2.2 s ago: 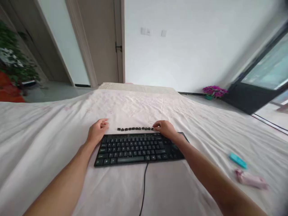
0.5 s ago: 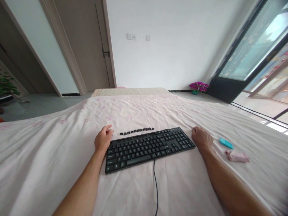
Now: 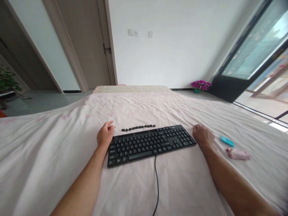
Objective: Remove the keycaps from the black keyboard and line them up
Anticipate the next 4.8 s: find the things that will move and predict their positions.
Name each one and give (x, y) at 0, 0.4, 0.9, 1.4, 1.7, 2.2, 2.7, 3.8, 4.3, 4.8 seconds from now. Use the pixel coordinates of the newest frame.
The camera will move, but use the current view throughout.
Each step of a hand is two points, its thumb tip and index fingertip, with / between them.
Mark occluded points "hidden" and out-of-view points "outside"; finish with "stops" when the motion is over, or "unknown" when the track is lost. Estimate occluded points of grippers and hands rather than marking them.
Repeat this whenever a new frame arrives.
wire keycap puller: hidden hidden hidden hidden (193, 107) (167, 119) (164, 122) (167, 121) (168, 121) (161, 131)
left hand: (114, 126)/(113, 123) (114, 127)/(113, 122) (114, 127)/(113, 123) (114, 127)/(114, 123) (114, 127)/(114, 123) (115, 128)/(114, 123) (118, 124)/(117, 122) (163, 129)/(162, 129) (149, 126)/(150, 126) (136, 129)/(137, 131)
right hand: (195, 127)/(195, 129) (194, 127)/(194, 128) (194, 127)/(194, 130) (191, 126)/(190, 126) (193, 109)/(187, 110) (164, 120)/(162, 122) (160, 124)/(160, 126) (163, 122)/(161, 124) (166, 121)/(162, 123) (159, 133)/(158, 132)

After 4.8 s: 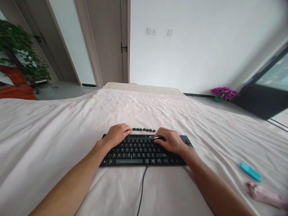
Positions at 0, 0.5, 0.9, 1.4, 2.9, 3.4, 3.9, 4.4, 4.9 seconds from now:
wire keycap puller: (158, 138) (159, 140) (161, 142) (158, 138) (156, 133) (164, 128) stops
right hand: (156, 140)/(155, 139) (158, 140)/(156, 141) (159, 142)/(156, 142) (158, 137)/(155, 138) (154, 134)/(147, 131) (161, 128)/(158, 128) stops

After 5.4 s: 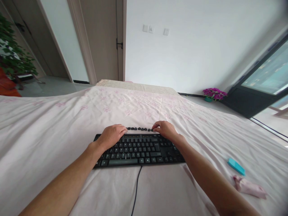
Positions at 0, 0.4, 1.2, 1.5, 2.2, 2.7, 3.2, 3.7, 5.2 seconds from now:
wire keycap puller: (158, 126) (163, 123) (164, 128) (161, 130) (158, 133) (161, 131) (164, 131) (171, 124) (163, 126)
left hand: (126, 131)/(127, 133) (126, 131)/(127, 133) (146, 135)/(149, 135) (152, 136)/(153, 134) (155, 136)/(153, 136) (155, 137)/(154, 135) (158, 136)/(156, 136) (154, 135)/(156, 127) (95, 123)/(96, 121)
right hand: (155, 130)/(154, 129) (159, 120)/(157, 125) (159, 129)/(158, 130) (156, 132)/(155, 133) (154, 134)/(152, 136) (157, 132)/(155, 134) (159, 131)/(157, 134) (167, 124)/(164, 125) (159, 129)/(157, 129)

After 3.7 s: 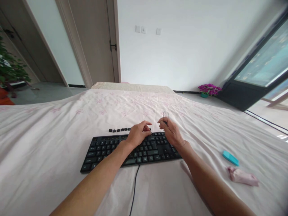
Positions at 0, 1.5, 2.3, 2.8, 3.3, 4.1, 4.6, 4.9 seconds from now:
wire keycap puller: (166, 122) (160, 125) (178, 127) (178, 129) (177, 129) (182, 114) (162, 123) (159, 127)
left hand: (150, 133)/(152, 126) (91, 127)/(92, 124) (94, 129)/(97, 129) (97, 131)/(101, 133) (97, 131)/(101, 132) (96, 129)/(97, 129) stops
right hand: (162, 122)/(159, 124) (155, 128)/(153, 127) (172, 125)/(174, 129) (174, 127)/(175, 132) (174, 127)/(175, 131) (177, 116)/(173, 121) (158, 125)/(157, 126) (156, 126)/(154, 130)

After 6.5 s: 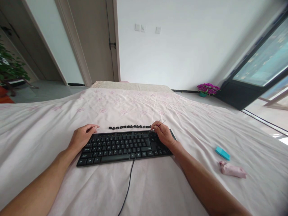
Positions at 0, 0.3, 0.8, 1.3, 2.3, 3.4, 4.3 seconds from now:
wire keycap puller: (159, 125) (159, 127) (161, 128) (160, 130) (152, 127) (159, 124) (173, 115)
black keycap: hidden hidden hidden (148, 130) (147, 127) (154, 127) (154, 127)
left hand: (96, 128)/(98, 127) (123, 131)/(126, 128) (154, 134)/(153, 131) (151, 134)/(151, 131) (149, 132)/(145, 117) (95, 126)/(95, 122) (95, 127)/(95, 124)
right hand: (154, 127)/(152, 130) (155, 127)/(152, 130) (158, 126)/(154, 130) (156, 129)/(152, 131) (149, 129)/(148, 129) (157, 126)/(155, 126) (169, 114)/(164, 117)

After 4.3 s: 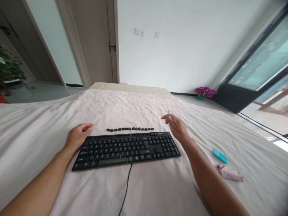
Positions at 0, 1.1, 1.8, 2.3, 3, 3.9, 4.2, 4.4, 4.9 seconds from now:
wire keycap puller: (171, 118) (158, 128) (161, 130) (162, 133) (158, 127) (161, 126) (160, 126) (160, 126) (170, 120)
left hand: (92, 129)/(92, 126) (92, 129)/(93, 126) (156, 136)/(154, 133) (153, 133)/(154, 131) (152, 130)/(150, 120) (91, 124)/(91, 122) (94, 126)/(93, 124) stops
right hand: (168, 116)/(162, 119) (154, 129)/(153, 131) (157, 130)/(155, 133) (158, 132)/(154, 132) (151, 128)/(151, 129) (157, 127)/(157, 128) (157, 128)/(156, 129) (157, 128)/(156, 128) (166, 118)/(162, 121)

